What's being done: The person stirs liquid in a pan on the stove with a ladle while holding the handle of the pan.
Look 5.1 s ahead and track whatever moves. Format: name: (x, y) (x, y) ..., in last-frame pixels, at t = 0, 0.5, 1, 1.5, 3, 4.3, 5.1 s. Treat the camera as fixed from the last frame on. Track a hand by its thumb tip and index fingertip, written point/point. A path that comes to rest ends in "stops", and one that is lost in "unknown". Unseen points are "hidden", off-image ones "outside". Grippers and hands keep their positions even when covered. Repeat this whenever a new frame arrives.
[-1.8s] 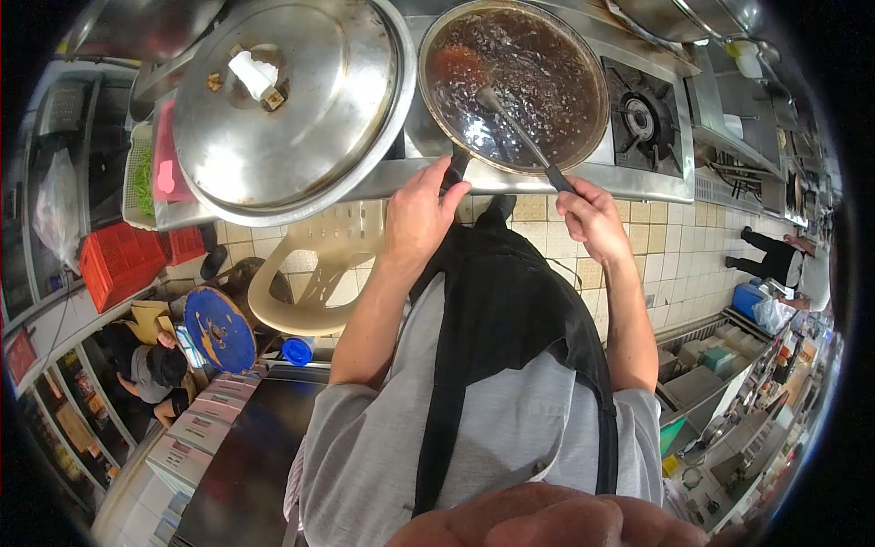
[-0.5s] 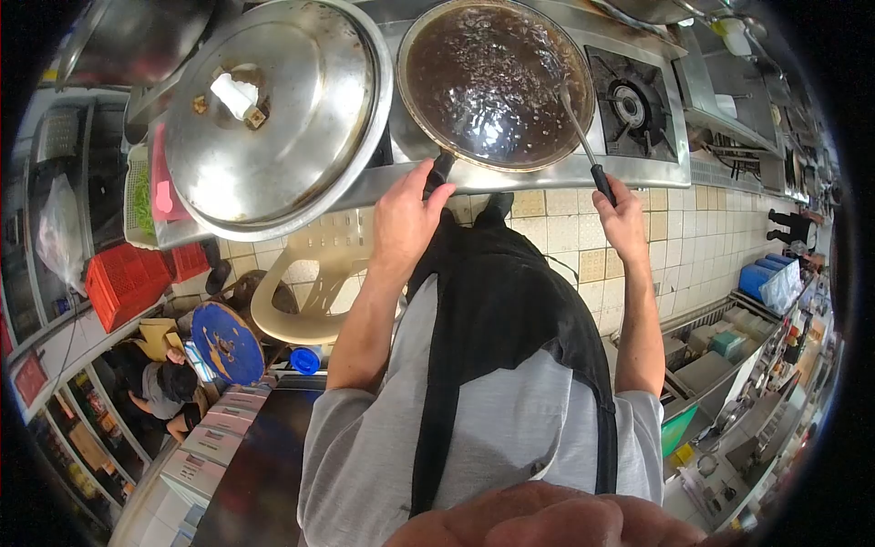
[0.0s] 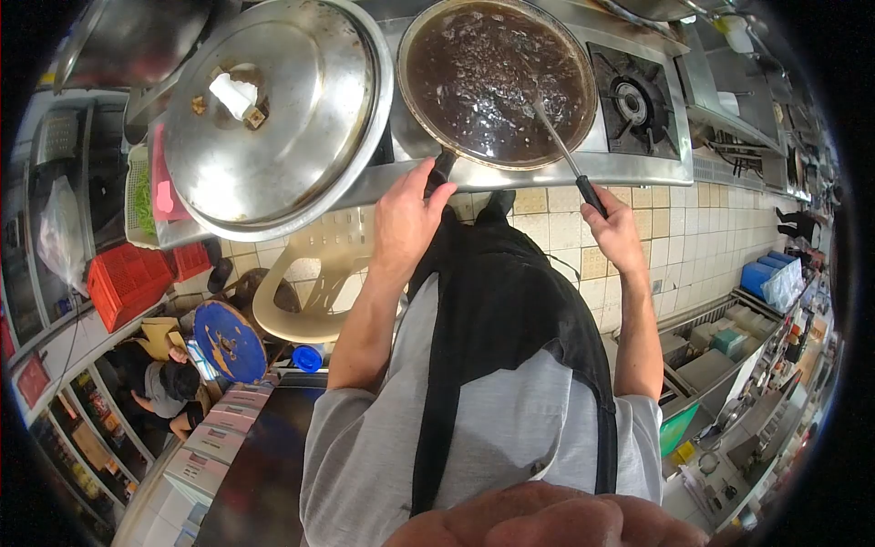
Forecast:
metal ladle with black handle: (555, 138) (526, 145) (506, 141) (512, 148) (544, 156) (562, 86) (518, 85)
right hand: (584, 207)/(585, 188) (566, 217)/(564, 199) (554, 215)/(547, 197) (568, 224)/(558, 207) (586, 220)/(583, 209) (592, 146)/(595, 139) (563, 143)/(568, 125)

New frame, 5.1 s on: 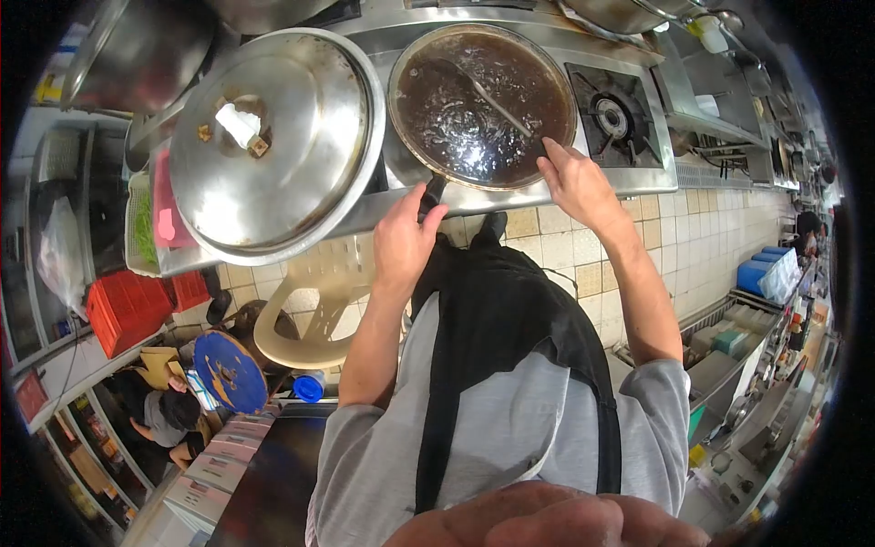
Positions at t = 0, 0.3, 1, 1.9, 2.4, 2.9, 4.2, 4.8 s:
metal ladle with black handle: (500, 109) (496, 126) (525, 174) (577, 209) (554, 184) (513, 147) (558, 111) (547, 149)
right hand: (544, 160)/(548, 143) (550, 184)/(548, 156) (585, 242)/(579, 210) (644, 279)/(641, 250) (612, 252)/(608, 221) (584, 211)/(574, 181) (608, 174)/(608, 155) (605, 218)/(602, 192)

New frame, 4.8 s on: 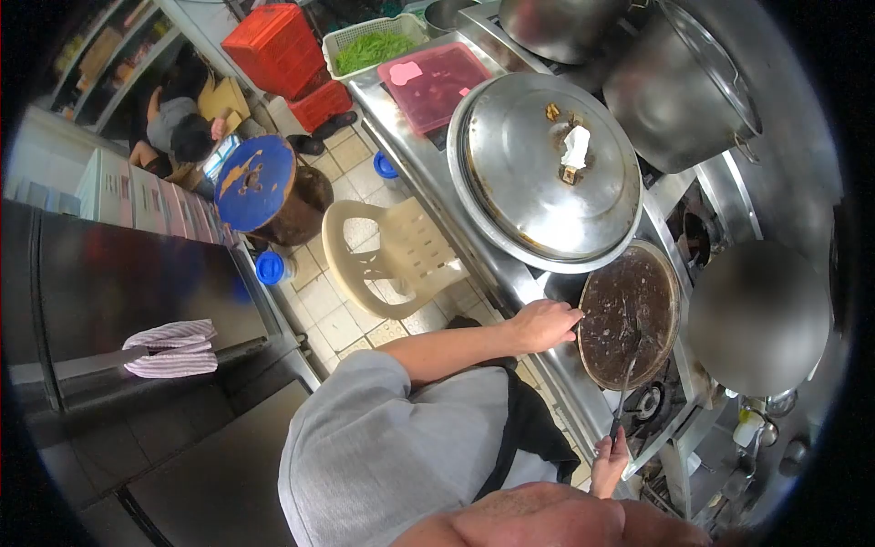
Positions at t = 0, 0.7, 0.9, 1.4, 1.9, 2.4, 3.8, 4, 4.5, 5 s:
metal ladle with black handle: (628, 376) (616, 387) (623, 396) (621, 416) (622, 395) (633, 360) (637, 366) (633, 382) (633, 390) (616, 386)
right hand: (607, 442)/(619, 428) (601, 454)/(616, 436) (605, 462)/(620, 447) (604, 486)/(618, 471) (603, 456)/(618, 439) (618, 418)/(632, 403) (613, 422)/(628, 406) (603, 432)/(616, 415) (601, 435)/(617, 421) (581, 431)/(598, 419)

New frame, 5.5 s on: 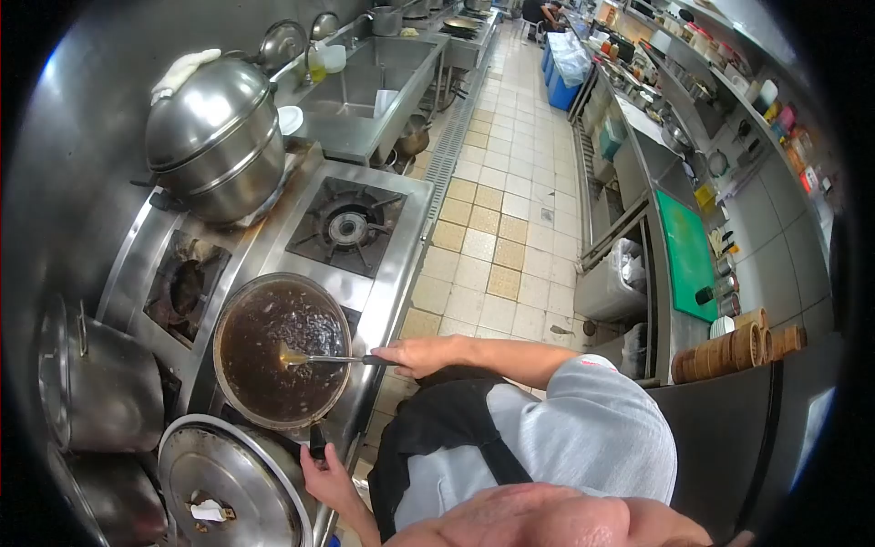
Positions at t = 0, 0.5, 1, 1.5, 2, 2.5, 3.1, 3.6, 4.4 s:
right hand: (397, 373)/(376, 354) (467, 226)/(465, 188) (554, 70)/(560, 45) (528, 51)/(524, 18) (483, 308)/(471, 295) (488, 338)/(477, 325) (480, 353)/(471, 341) stops

